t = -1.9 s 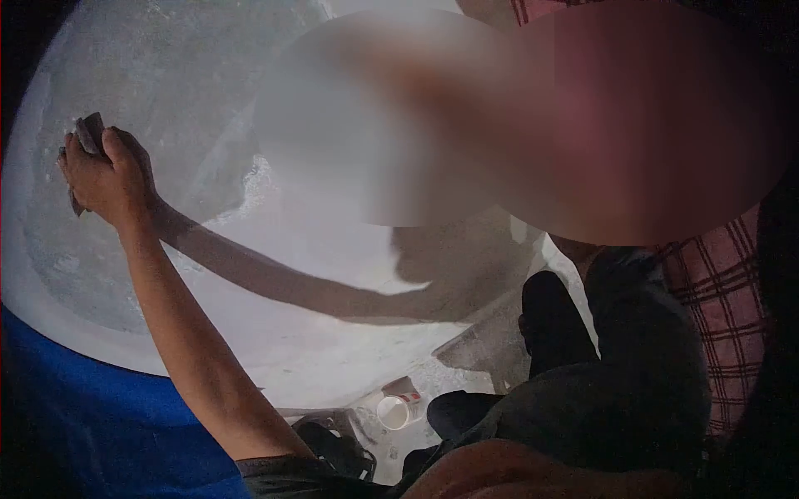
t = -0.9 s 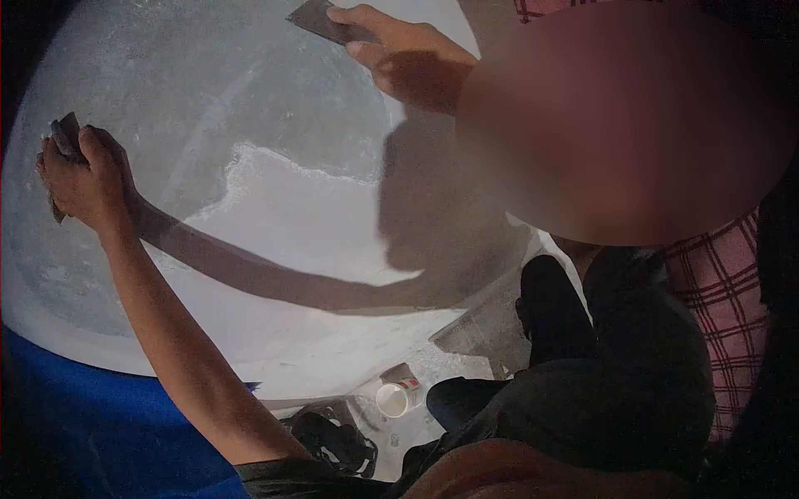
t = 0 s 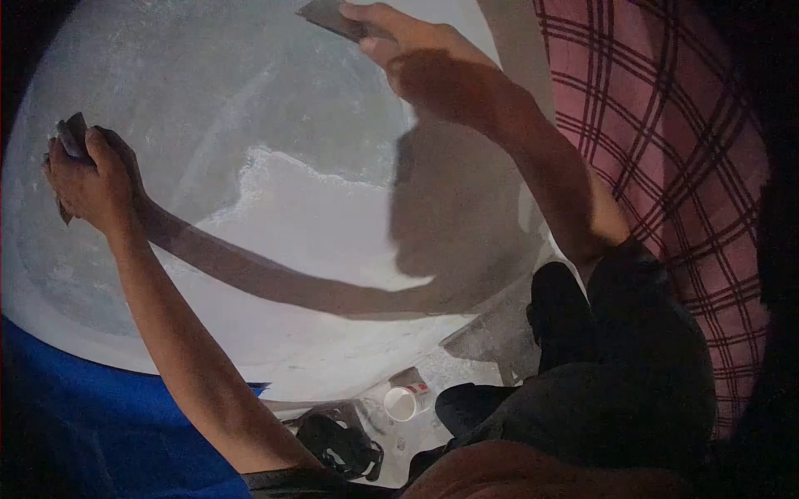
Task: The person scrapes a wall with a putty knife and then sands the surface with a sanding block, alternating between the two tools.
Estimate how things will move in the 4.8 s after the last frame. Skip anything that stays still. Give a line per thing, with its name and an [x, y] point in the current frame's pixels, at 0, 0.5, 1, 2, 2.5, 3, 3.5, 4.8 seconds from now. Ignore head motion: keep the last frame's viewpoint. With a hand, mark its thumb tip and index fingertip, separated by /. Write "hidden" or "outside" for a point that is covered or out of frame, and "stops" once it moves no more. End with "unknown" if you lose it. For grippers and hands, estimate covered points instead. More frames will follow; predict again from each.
flat metal putty blade: [337, 17] [337, 19] [334, 21] [336, 21] [332, 10] [340, 2] [590, 270] hidden
left hand: [94, 124]/[57, 134] [95, 125]/[57, 136] [96, 127]/[69, 129] [100, 126]/[65, 132] [95, 130]/[62, 133] [87, 135]/[57, 133] [88, 122]/[64, 110] [451, 487]/[441, 485]
right hand: [369, 53]/[349, 21] [362, 48]/[336, 12] [374, 53]/[358, 25] [371, 50]/[357, 25] [369, 33]/[352, 4] [385, 34]/outside [593, 286]/[598, 263] [625, 259]/[623, 257]

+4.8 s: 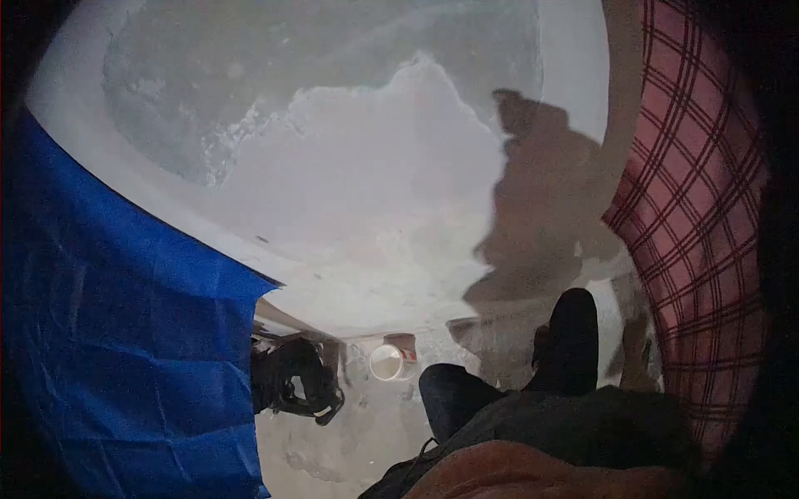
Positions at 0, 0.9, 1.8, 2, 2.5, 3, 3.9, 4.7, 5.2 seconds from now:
flat metal putty blade: hidden [538, 280] [392, 113] [377, 109] [382, 114] [373, 114] [371, 114] [371, 104] [361, 97]
dark sanding block with scraper blade: hidden [203, 198] [142, 101] [142, 103] [142, 102] [144, 102] [143, 102] [142, 103] [131, 107]
left hand: [402, 460]/[393, 455] [222, 190]/[197, 186] [164, 81]/[147, 81] [166, 81]/[148, 81] [166, 83]/[148, 84] [169, 84]/[153, 87] [167, 85]/[153, 87] [164, 83]/[149, 88] [155, 87]/[139, 90]
right hand: [643, 316]/[642, 315] [529, 288]/[521, 256] [442, 129]/[391, 117] [426, 122]/[375, 113] [427, 119]/[379, 110] [425, 125]/[379, 115] [403, 125]/[362, 111] [408, 115]/[386, 103] [390, 98]/[376, 93]

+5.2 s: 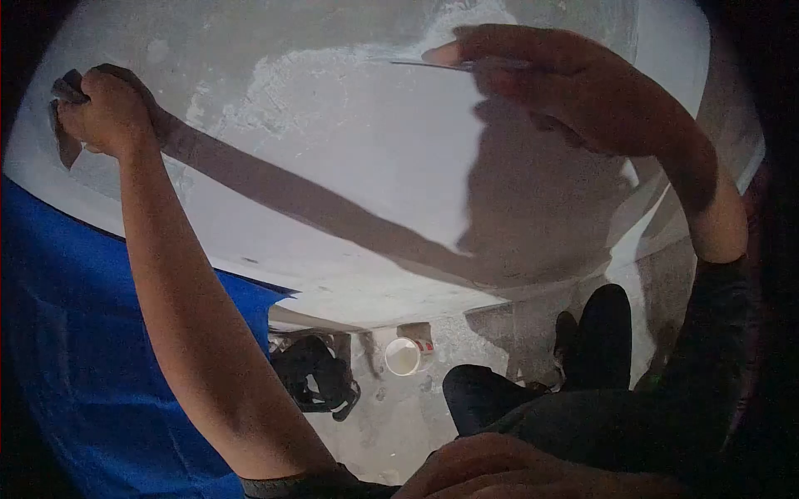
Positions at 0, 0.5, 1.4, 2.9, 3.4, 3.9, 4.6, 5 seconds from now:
flat metal putty blade: [443, 65] [427, 59] [451, 111] [451, 97] [436, 121] [442, 104] [412, 105] [412, 100]
dark sanding block with scraper blade: [66, 115] [67, 117] [80, 103] [79, 108] [77, 109] [75, 111] [70, 123] [69, 123]
left hand: [93, 77]/[79, 87] [91, 80]/[85, 84] [112, 67]/[91, 85] [109, 67]/[94, 75] [104, 73]/[90, 86] [106, 70]/[99, 86] [94, 74]/[82, 85] [91, 78]/[80, 90]
right hand: [503, 76]/[465, 61] [495, 76]/[457, 64] [509, 154]/[467, 111] [511, 126]/[457, 92] [503, 163]/[443, 119] [498, 123]/[494, 82] [470, 142]/[432, 98] [470, 141]/[432, 96]

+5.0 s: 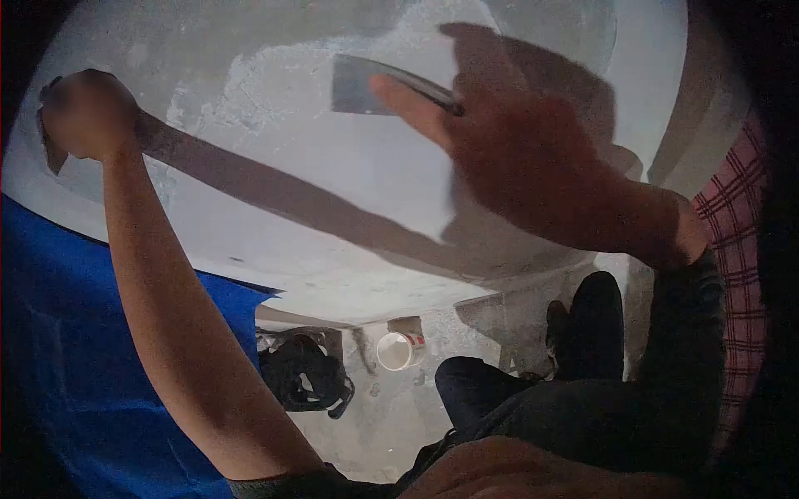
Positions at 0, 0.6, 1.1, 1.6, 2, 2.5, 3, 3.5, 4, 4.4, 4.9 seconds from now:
flat metal putty blade: [382, 87] [346, 118] [384, 85] [389, 85] [383, 85] [359, 90] [369, 80] [344, 75] [335, 73] [329, 44] [441, 47]
dark sanding block with scraper blade: [54, 130] [62, 125] [78, 111] [77, 111] [77, 109] [70, 115] [62, 119] [51, 132] [42, 146] [43, 150] [57, 124]
left hand: [74, 84]/[64, 97] [87, 77]/[67, 98] [106, 67]/[78, 86] [109, 66]/[81, 87] [108, 68]/[85, 86] [99, 72]/[76, 94] [90, 73]/[67, 93] [75, 90]/[55, 112] [61, 107]/[46, 127] [61, 110]/[48, 125] [82, 86]/[64, 103]
right hand: [443, 126]/[402, 83] [414, 149]/[368, 110] [451, 113]/[410, 78] [455, 110]/[398, 72] [442, 114]/[459, 109] [415, 99]/[466, 122] [435, 99]/[477, 104] [430, 104]/[437, 79] [432, 91]/[381, 58] [439, 89]/[412, 56] [548, 81]/[578, 98]

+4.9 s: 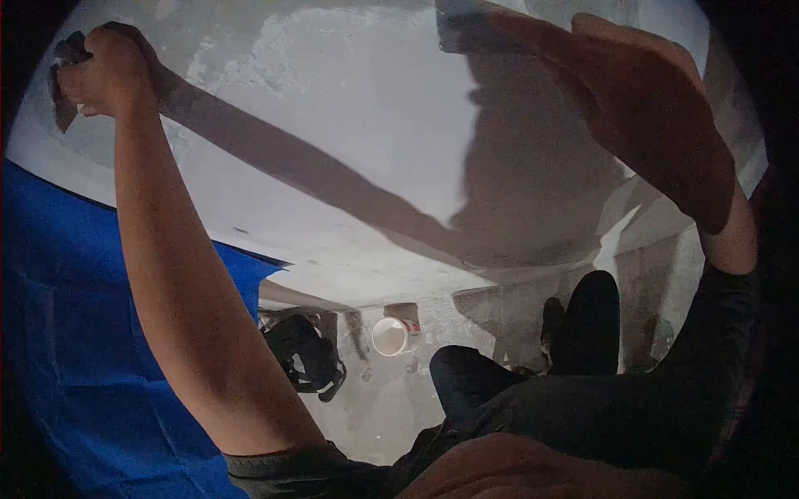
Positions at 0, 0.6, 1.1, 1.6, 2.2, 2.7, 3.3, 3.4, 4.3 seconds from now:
flat metal putty blade: [484, 27] [376, 191] [615, 182] [617, 144] [603, 119] [601, 116] [619, 110] [619, 114] [625, 93]
dark sanding block with scraper blade: [66, 79] [91, 50] [80, 63] [84, 63] [70, 88] [69, 84] [85, 60] [85, 60] [74, 76]
left hand: [98, 38]/[76, 58] [131, 13]/[104, 36] [123, 30]/[108, 46] [113, 29]/[95, 50] [96, 61]/[77, 69] [96, 54]/[82, 61] [115, 25]/[95, 38] [107, 34]/[92, 47] [104, 42]/[76, 62]
right hand: [584, 73]/[609, 94] [433, 211]/[399, 193] [615, 200]/[613, 168] [608, 184]/[629, 148] [598, 164]/[610, 126] [602, 165]/[608, 126] [614, 152]/[625, 118] [614, 154]/[627, 122] [626, 136]/[632, 101]

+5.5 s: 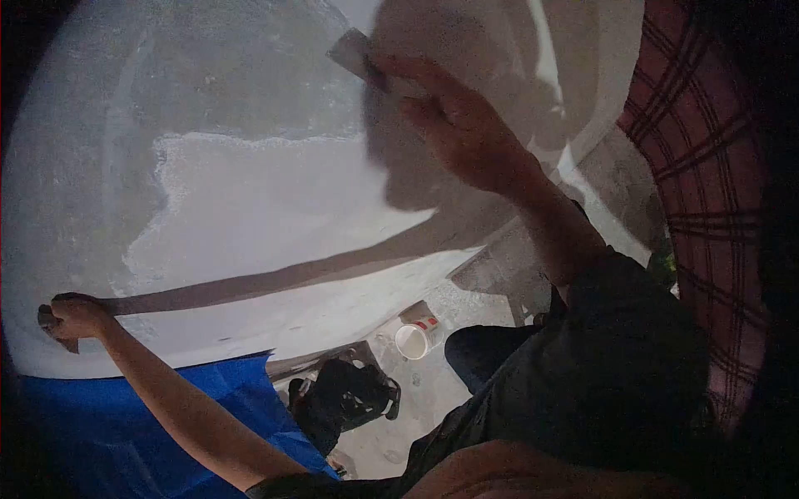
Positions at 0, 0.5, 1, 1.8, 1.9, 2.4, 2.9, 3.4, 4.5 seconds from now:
flat metal putty blade: [365, 62] [383, 14] [408, 69] [410, 161] [406, 159] [385, 91] [307, 112] [303, 114] [249, 186]
left hand: [53, 297]/[52, 303] [52, 302]/[49, 314] [53, 299]/[48, 311] [63, 297]/[54, 309] [52, 307]/[50, 310] [53, 304]/[52, 303] [59, 296]/[58, 303] [60, 295]/[55, 296] [71, 289]/[74, 299]
right hand: [400, 107]/[379, 66] [439, 62]/[430, 2] [448, 111]/[413, 68] [421, 201]/[414, 160] [417, 200]/[411, 159] [412, 134]/[406, 84] [352, 159]/[311, 123] [353, 145]/[317, 102] [297, 206]/[253, 179]

